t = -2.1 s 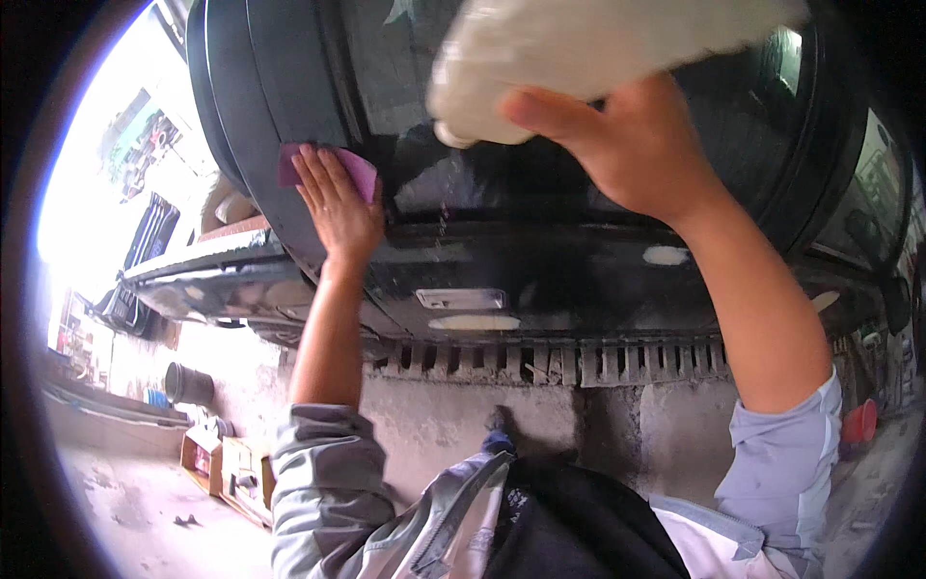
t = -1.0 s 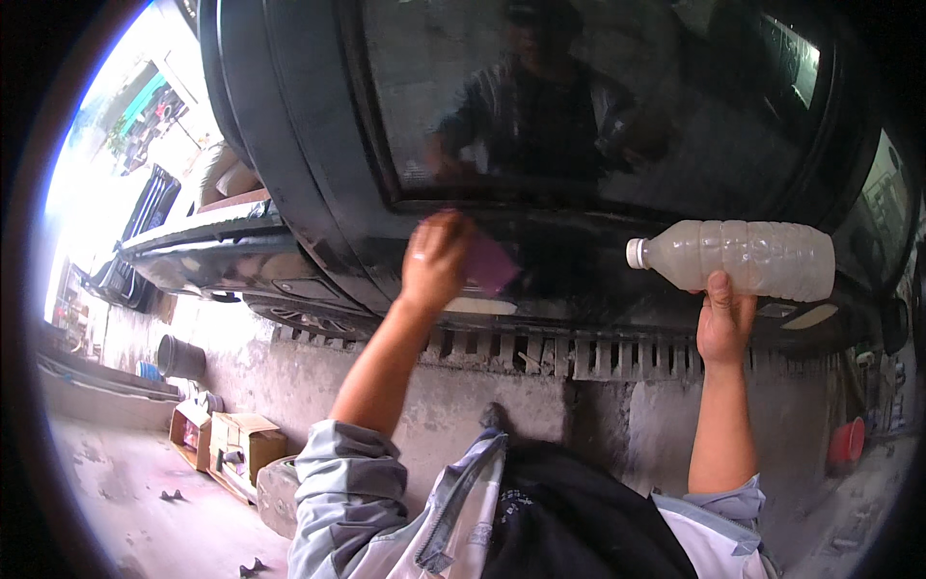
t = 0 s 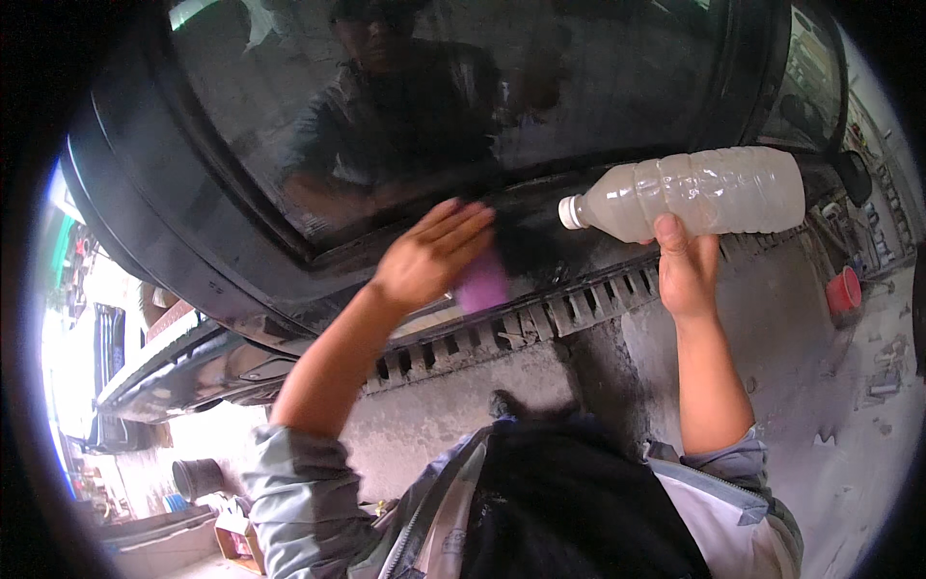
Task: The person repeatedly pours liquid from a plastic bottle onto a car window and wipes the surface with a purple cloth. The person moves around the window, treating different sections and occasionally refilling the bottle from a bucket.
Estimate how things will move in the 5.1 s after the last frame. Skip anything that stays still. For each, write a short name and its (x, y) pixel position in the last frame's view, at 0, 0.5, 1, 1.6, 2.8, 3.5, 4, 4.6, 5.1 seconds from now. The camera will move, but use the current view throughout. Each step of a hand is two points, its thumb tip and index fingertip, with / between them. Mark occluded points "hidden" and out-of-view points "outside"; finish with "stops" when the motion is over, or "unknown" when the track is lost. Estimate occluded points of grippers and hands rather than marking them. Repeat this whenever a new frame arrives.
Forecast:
translucent plastic bottle: (690, 194) (713, 202) (716, 207) (689, 219) (677, 225) (628, 227) (577, 223) (510, 227) (497, 233)
purple sanding cloth: (476, 272) (522, 262) (511, 257) (549, 251) (546, 246) (392, 291) (370, 311) (332, 322) (332, 320)
white bottle cap: (570, 213) (614, 180) (632, 186) (597, 177) (576, 197) (514, 204) (445, 210) (387, 233) (375, 240)
left hand: (457, 261)/(482, 232) (500, 243)/(521, 217) (490, 244)/(518, 213) (523, 232)/(550, 204) (521, 239)/(537, 212) (406, 279)/(414, 249) (366, 293)/(384, 261) (318, 310)/(334, 278) (319, 302)/(339, 275)
right hand: (664, 223)/(661, 185) (670, 208)/(676, 186) (682, 215)/(683, 192) (637, 209)/(649, 193) (624, 227)/(637, 204) (563, 233)/(573, 208) (502, 243)/(521, 206) (439, 261)/(456, 224) (427, 269)/(441, 231)

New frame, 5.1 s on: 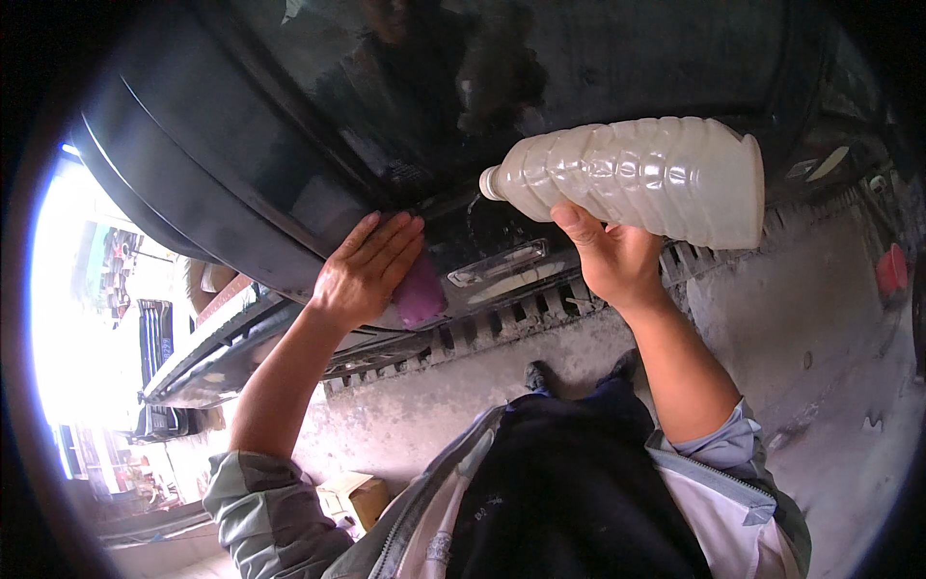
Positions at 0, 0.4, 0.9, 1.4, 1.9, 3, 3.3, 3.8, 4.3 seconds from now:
translucent plastic bottle: (631, 177) (618, 178) (627, 196) (629, 209) (631, 216) (635, 204) (650, 202) (680, 198) (771, 204)
purple sanding cloth: (415, 285) (419, 280) (441, 282) (408, 283) (390, 282) (468, 273) (483, 271) (462, 271) (578, 233)
white bottle cap: (489, 182) (471, 174) (485, 189) (488, 204) (501, 212) (502, 202) (514, 173) (544, 160) (660, 144)
left hand: (399, 266)/(422, 235) (401, 265)/(427, 231) (424, 262)/(446, 227) (378, 263)/(408, 241) (370, 248)/(390, 231) (443, 250)/(467, 214) (464, 244)/(485, 205) (441, 248)/(461, 210) (559, 210)/(584, 176)
right hand: (555, 215)/(565, 174) (532, 206)/(546, 163) (546, 221)/(560, 181) (549, 241)/(568, 193) (556, 250)/(577, 202) (567, 229)/(580, 188) (571, 211)/(585, 178) (609, 203)/(624, 170) (723, 194)/(741, 167)

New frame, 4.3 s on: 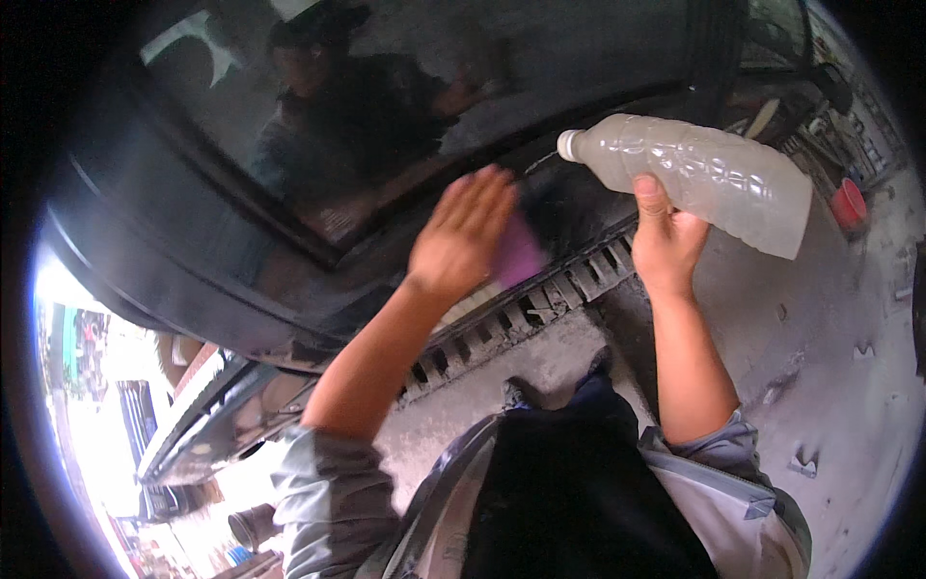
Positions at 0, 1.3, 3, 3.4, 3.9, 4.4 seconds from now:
translucent plastic bottle: (692, 174) (712, 145) (695, 147) (780, 169) (782, 129) (767, 134)
purple sanding cloth: (512, 248) (532, 228) (430, 296) (654, 164) (658, 156) (669, 153)
white bottle cap: (569, 145) (618, 123) (585, 133) (710, 126) (732, 91) (720, 96)
left hand: (490, 230)/(508, 192) (503, 217)/(520, 177) (404, 275)/(409, 244) (634, 149)/(643, 120) (643, 136)/(652, 111) (648, 135)/(656, 110)
right hand: (639, 177)/(655, 146) (670, 148)/(671, 130) (651, 157)/(649, 133) (748, 159)/(754, 146) (751, 115)/(756, 108) (735, 123)/(744, 111)

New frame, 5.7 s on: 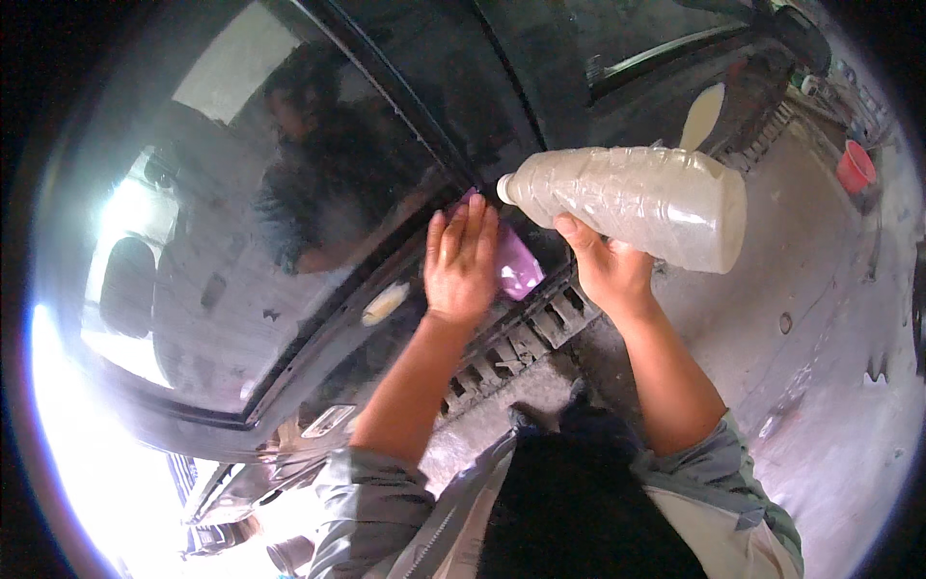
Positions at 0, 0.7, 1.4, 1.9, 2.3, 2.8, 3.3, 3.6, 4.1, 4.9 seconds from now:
translucent plastic bottle: (627, 201) (618, 210) (564, 216) (519, 270) (583, 252) (570, 257) (607, 243) (448, 295) (376, 387) (432, 302)
purple sanding cloth: (511, 261) (464, 299) (495, 282) (361, 379) (531, 271) (379, 367) (494, 272) (344, 394) (288, 462) (406, 362)
white bottle cap: (506, 188) (492, 203) (437, 224) (398, 271) (452, 241) (443, 248) (482, 235) (355, 308) (317, 382) (343, 308)
left hand: (482, 250)/(484, 212) (439, 287)/(442, 251) (463, 280)/(466, 239) (345, 363)/(348, 333) (494, 258)/(494, 219) (373, 342)/(365, 319) (462, 271)/(460, 239) (330, 387)/(322, 364) (283, 457)/(270, 440) (390, 358)/(394, 332)
right hand: (553, 223)/(567, 184) (537, 242)/(559, 184) (488, 251)/(498, 212) (445, 294)/(461, 253) (504, 266)/(518, 234) (498, 276)/(524, 234) (542, 262)/(572, 216) (401, 325)/(416, 279) (350, 406)/(358, 362) (377, 327)/(398, 282)

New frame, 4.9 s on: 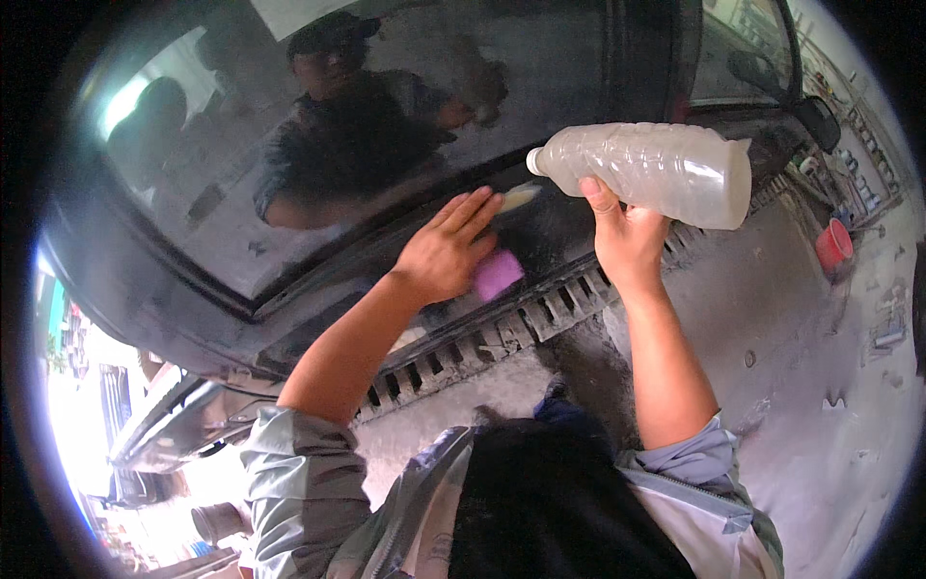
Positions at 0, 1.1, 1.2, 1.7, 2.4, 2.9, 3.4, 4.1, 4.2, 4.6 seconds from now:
translucent plastic bottle: (645, 171) (677, 197) (673, 217) (500, 355) (500, 327) (303, 460) (248, 489) (226, 521) (227, 521) (218, 530)
purple sanding cloth: (493, 271) (327, 342) (301, 345) (376, 336) (375, 411) (312, 527) (286, 556) (264, 562) (261, 559) (233, 556)
white bottle cap: (535, 161) (582, 196) (578, 217) (485, 268) (442, 367) (311, 505) (271, 527) (257, 551) (256, 549) (237, 544)
left hand: (476, 263)/(490, 238) (328, 328)/(330, 298) (315, 338)/(318, 315) (385, 337)/(387, 328) (392, 405)/(385, 401) (327, 525)/(307, 515) (290, 550)/(285, 548) (263, 562)/(264, 559) (262, 560)/(262, 558) (235, 557)/(221, 563)
right hand: (584, 179)/(602, 156) (643, 213)/(655, 186) (632, 235)/(647, 205) (498, 337)/(521, 269) (477, 379)/(470, 315) (315, 495)/(301, 464) (263, 514)/(253, 495) (224, 524)/(237, 524) (224, 525)/(239, 524) (209, 531)/(226, 530)

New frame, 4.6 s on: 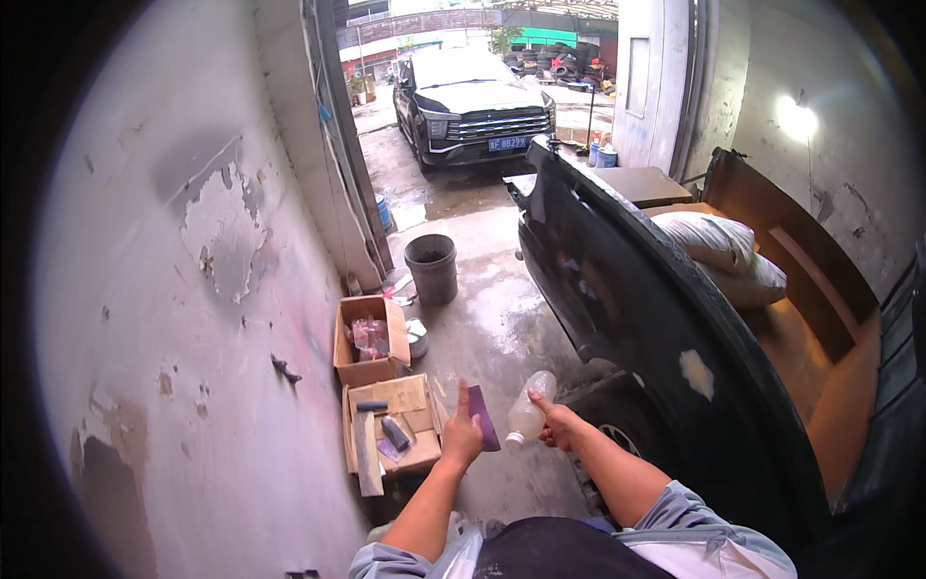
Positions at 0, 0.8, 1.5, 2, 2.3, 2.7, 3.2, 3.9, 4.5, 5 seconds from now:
translucent plastic bottle: (531, 407) (482, 299) (447, 232) (450, 203) (451, 197) (440, 193) (439, 205) (441, 246) (437, 296) (434, 311)
purple sanding cloth: (482, 418) (468, 279) (450, 223) (443, 198) (448, 195) (465, 189) (451, 196) (457, 215) (490, 284) (493, 294)
white bottle cap: (514, 440) (479, 290) (434, 215) (437, 192) (443, 187) (436, 187) (450, 197) (456, 215) (500, 282) (503, 292)
left hand: (478, 419)/(460, 383) (493, 310)/(479, 290) (439, 229)/(450, 228) (444, 198)/(452, 204) (448, 192)/(454, 197) (438, 190)/(444, 193) (441, 210)/(443, 200) (439, 247)/(445, 244) (444, 296)/(431, 296) (441, 310)/(432, 316)
right hand: (530, 390)/(529, 417) (493, 275)/(509, 279) (447, 224)/(452, 217) (445, 199)/(454, 194) (450, 189)/(459, 192) (467, 177)/(468, 184) (449, 187)/(461, 191) (459, 220)/(456, 210) (495, 283)/(507, 281) (497, 292)/(508, 293)

